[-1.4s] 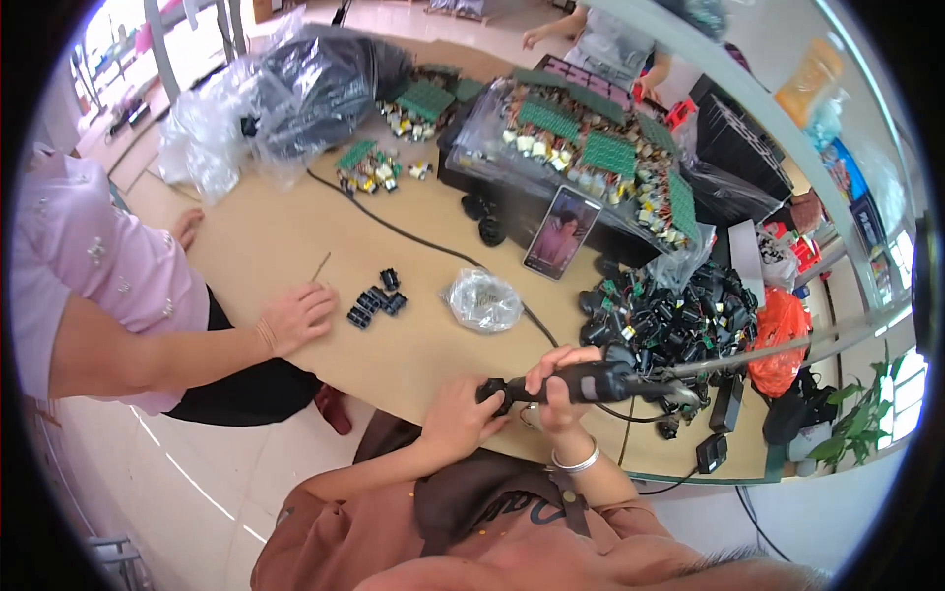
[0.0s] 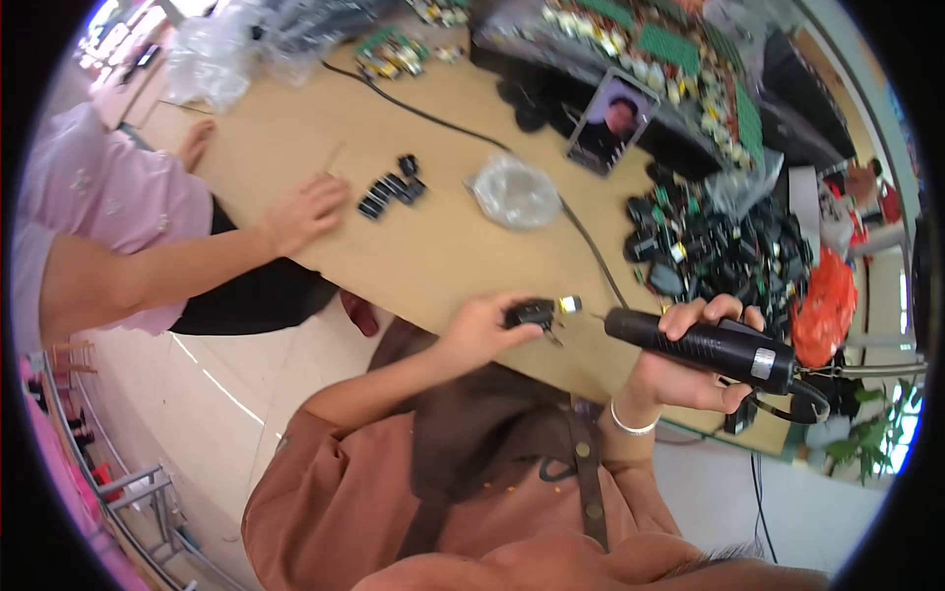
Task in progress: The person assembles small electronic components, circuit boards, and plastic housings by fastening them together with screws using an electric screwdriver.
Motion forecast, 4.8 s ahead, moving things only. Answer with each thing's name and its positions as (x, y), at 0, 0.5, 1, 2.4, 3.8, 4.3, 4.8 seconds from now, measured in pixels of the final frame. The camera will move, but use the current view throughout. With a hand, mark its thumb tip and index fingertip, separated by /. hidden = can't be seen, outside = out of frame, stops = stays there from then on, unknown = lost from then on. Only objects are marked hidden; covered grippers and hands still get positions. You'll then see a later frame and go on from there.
black electric screwdriver: (700, 344) (655, 346) (641, 335) (648, 332) (696, 364) (675, 332) (671, 333)
left hand: (538, 328)/(537, 300) (542, 333)/(532, 311) (543, 333)/(533, 311) (545, 332)/(530, 311) (545, 333)/(534, 305) (524, 192)/(521, 189) (519, 206)/(519, 202)
right hand: (751, 409)/(748, 307) (684, 381)/(702, 307) (674, 361)/(685, 295) (712, 390)/(695, 278) (729, 380)/(737, 329) (695, 336)/(704, 297) (690, 338)/(699, 298)

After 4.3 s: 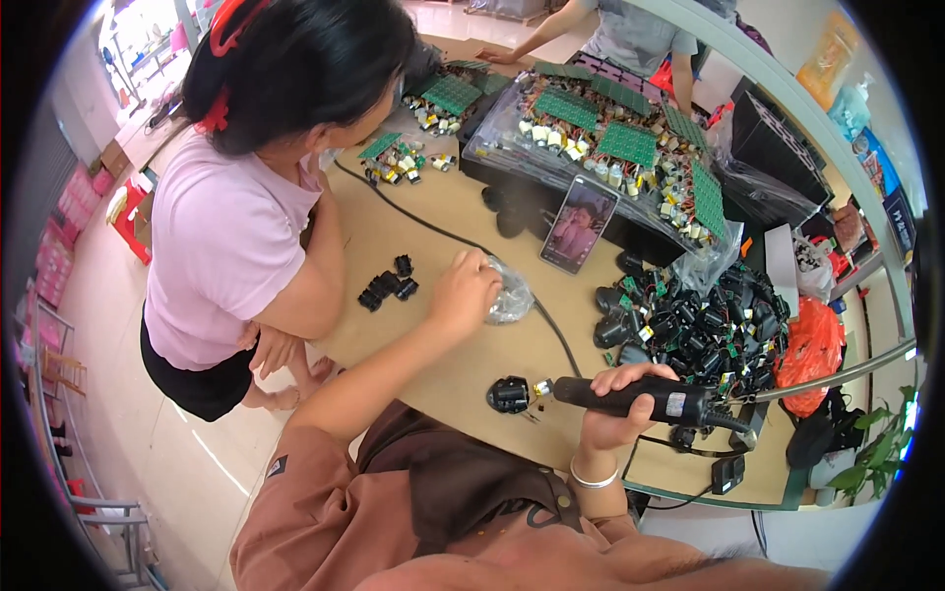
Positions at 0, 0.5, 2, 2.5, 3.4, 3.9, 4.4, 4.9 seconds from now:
left hand: (498, 287)/(496, 284) (496, 300)/(495, 295) (490, 353)/(498, 334) (176, 10)/(206, 17) unknown
right hand: (649, 400)/(659, 365) (645, 402)/(654, 367) (647, 389)/(652, 359) (652, 386)/(657, 358) (639, 386)/(651, 359) stops

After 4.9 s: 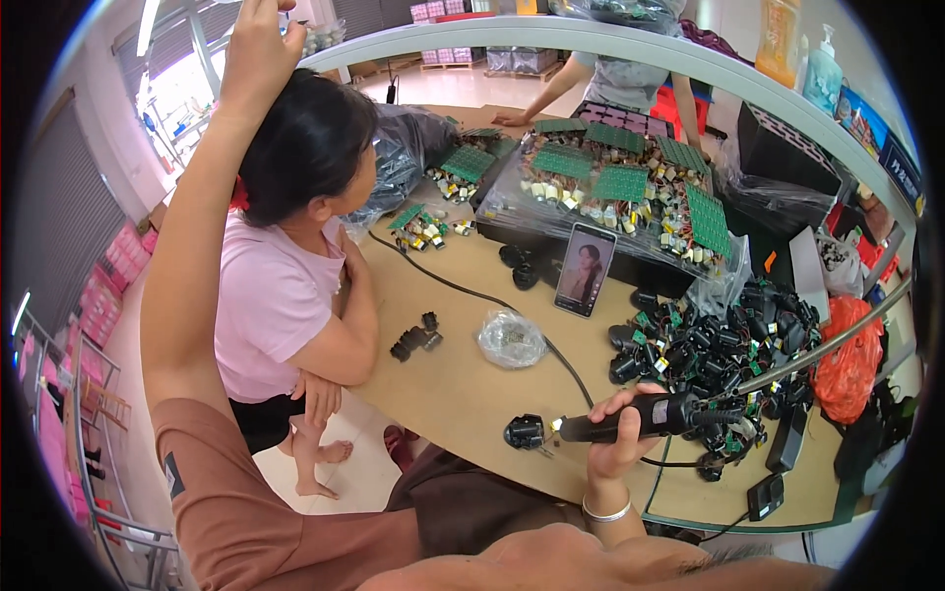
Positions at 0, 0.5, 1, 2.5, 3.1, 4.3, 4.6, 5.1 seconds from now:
black electric screwdriver: (629, 421) (628, 423) (627, 424) (628, 424) (628, 427) (628, 432) (667, 434) (623, 434)
left hand: (296, 19)/(290, 1) (241, 1)/outside outside (197, 107)/(179, 103) (385, 368)/(387, 359) (570, 279)/(559, 276) (534, 403)/(528, 398) (528, 419)/(537, 421)

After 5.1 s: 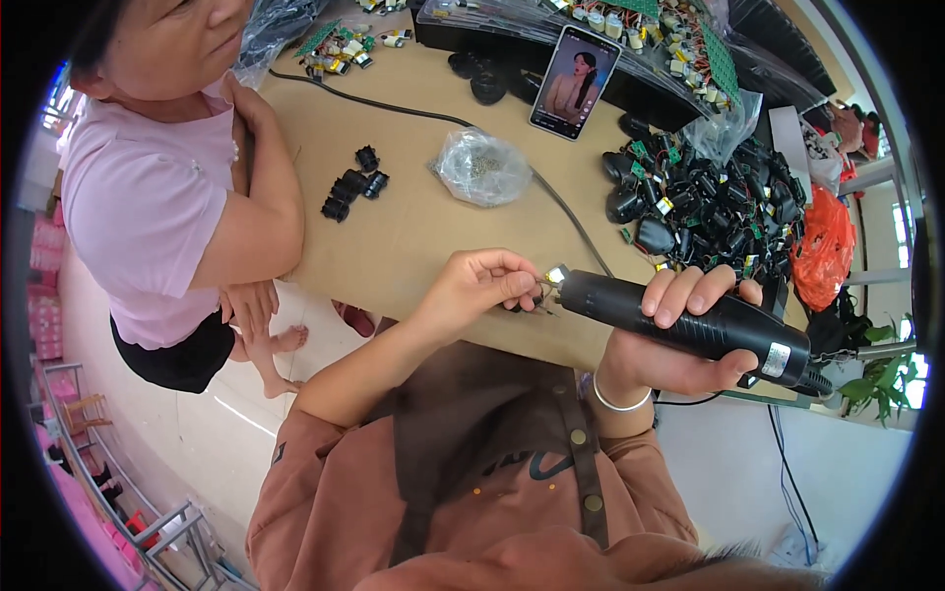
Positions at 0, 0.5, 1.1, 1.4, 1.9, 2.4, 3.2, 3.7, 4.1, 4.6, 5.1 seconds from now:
black electric screwdriver: (687, 321) (661, 321) (647, 298) (654, 280) (593, 308) (565, 292) (545, 303) (533, 311) (705, 296) (716, 277) (726, 292)
black oval housing with wired battery: (520, 298) (520, 298) (520, 298) (520, 298) (515, 289) (519, 292) (521, 290) (520, 290) (519, 294) (509, 299) (447, 179)
left hand: (527, 279)/(535, 279) (522, 284)/(533, 284) (365, 229)/(362, 212) (141, 452)/(166, 465) (515, 338)/(515, 277) (515, 325)/(525, 289) (517, 326)/(527, 288) (517, 322)/(524, 287) (524, 326)/(519, 273) (515, 324)/(507, 272) (475, 203)/(444, 152)
right hand: (752, 380)/(751, 285) (741, 381)/(735, 283) (714, 337)/(711, 259) (712, 327)/(709, 252) (639, 369)/(656, 271) (624, 356)/(636, 264) (600, 375)/(604, 291) (565, 366)/(585, 290) (767, 331)/(764, 258) (727, 290)/(727, 251) (721, 296)/(723, 255)

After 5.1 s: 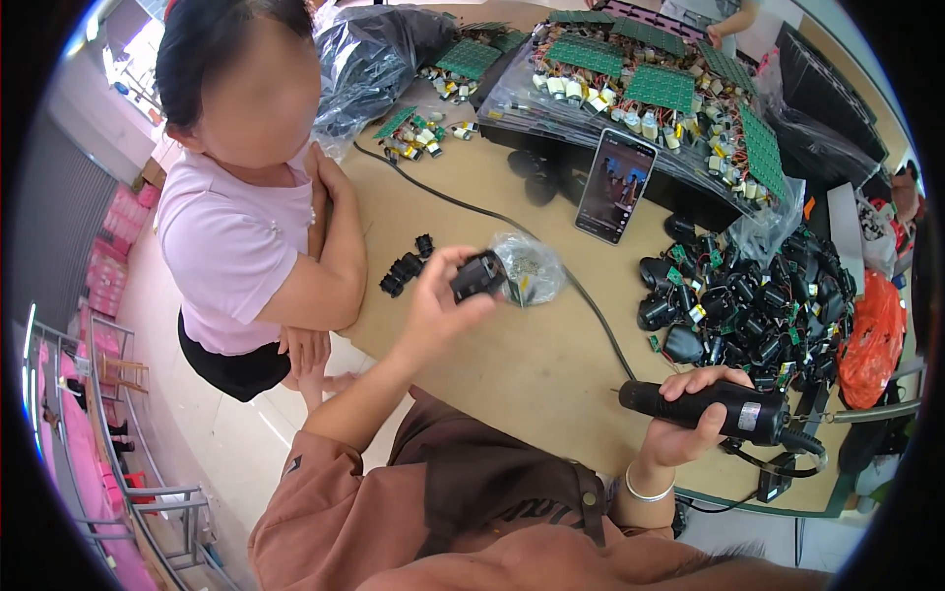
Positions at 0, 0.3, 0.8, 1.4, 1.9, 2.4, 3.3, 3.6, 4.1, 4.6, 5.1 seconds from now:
black electric screwdriver: (706, 408) (699, 412) (705, 432) (725, 391) (738, 384) (759, 396) stops
black oval housing with wired battery: (477, 276) (558, 227) (802, 336) hidden hidden hidden hidden hidden hidden hidden hidden
black oval housing shell: (540, 189) (540, 189) (540, 189) (540, 189) (540, 189) (532, 255) (522, 384) stops
left hand: (494, 302)/(480, 252) (571, 258)/(556, 205) (790, 358)/(805, 313) (510, 299)/(506, 266) (519, 221)/(506, 188) (534, 288)/(533, 251) (446, 173)/(426, 160) (378, 132)/(364, 149) (457, 132)/(458, 126) (453, 138)/(460, 132) (458, 172)/(475, 160)
right hand: (718, 410)/(733, 366) (692, 419)/(712, 380) (672, 437)/(710, 397) (728, 381)/(763, 360) (747, 371)/(777, 364) (681, 437)/(712, 425) (545, 403)/(550, 387) (543, 404)/(542, 396) (540, 403)/(540, 398) (535, 403)/(537, 399) (530, 400)/(531, 396)

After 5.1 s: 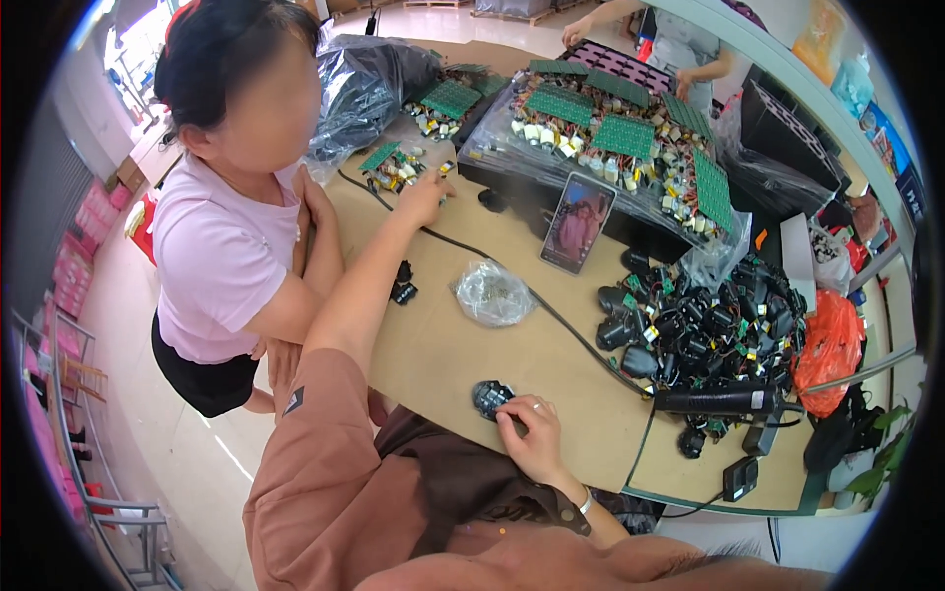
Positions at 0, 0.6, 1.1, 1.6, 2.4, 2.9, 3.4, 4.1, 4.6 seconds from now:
small green circuit board with wired motor and battery: (443, 176) (492, 310) (592, 398) (534, 411) (536, 412) (523, 410) (523, 410) (523, 410) hidden
small black plastic bracket: (403, 293) (403, 293) (403, 293) (403, 293) (403, 293) (403, 293) (467, 347) (527, 395) (504, 403)
left hand: (435, 205)/(452, 195) (464, 283)/(484, 269) (497, 415)/(510, 351) (497, 426)/(505, 378) (493, 418)/(501, 380) (493, 400)/(500, 375) (462, 352)/(464, 347) (488, 391)/(490, 384) (488, 424)/(497, 380)
right hand: (503, 416)/(504, 412) (523, 367)/(534, 335) (596, 399)/(604, 370) (507, 416)/(513, 397) (505, 427)/(508, 413) (598, 411)/(600, 392) (570, 406)/(570, 387) (535, 411)/(543, 392) (513, 419)/(521, 400)

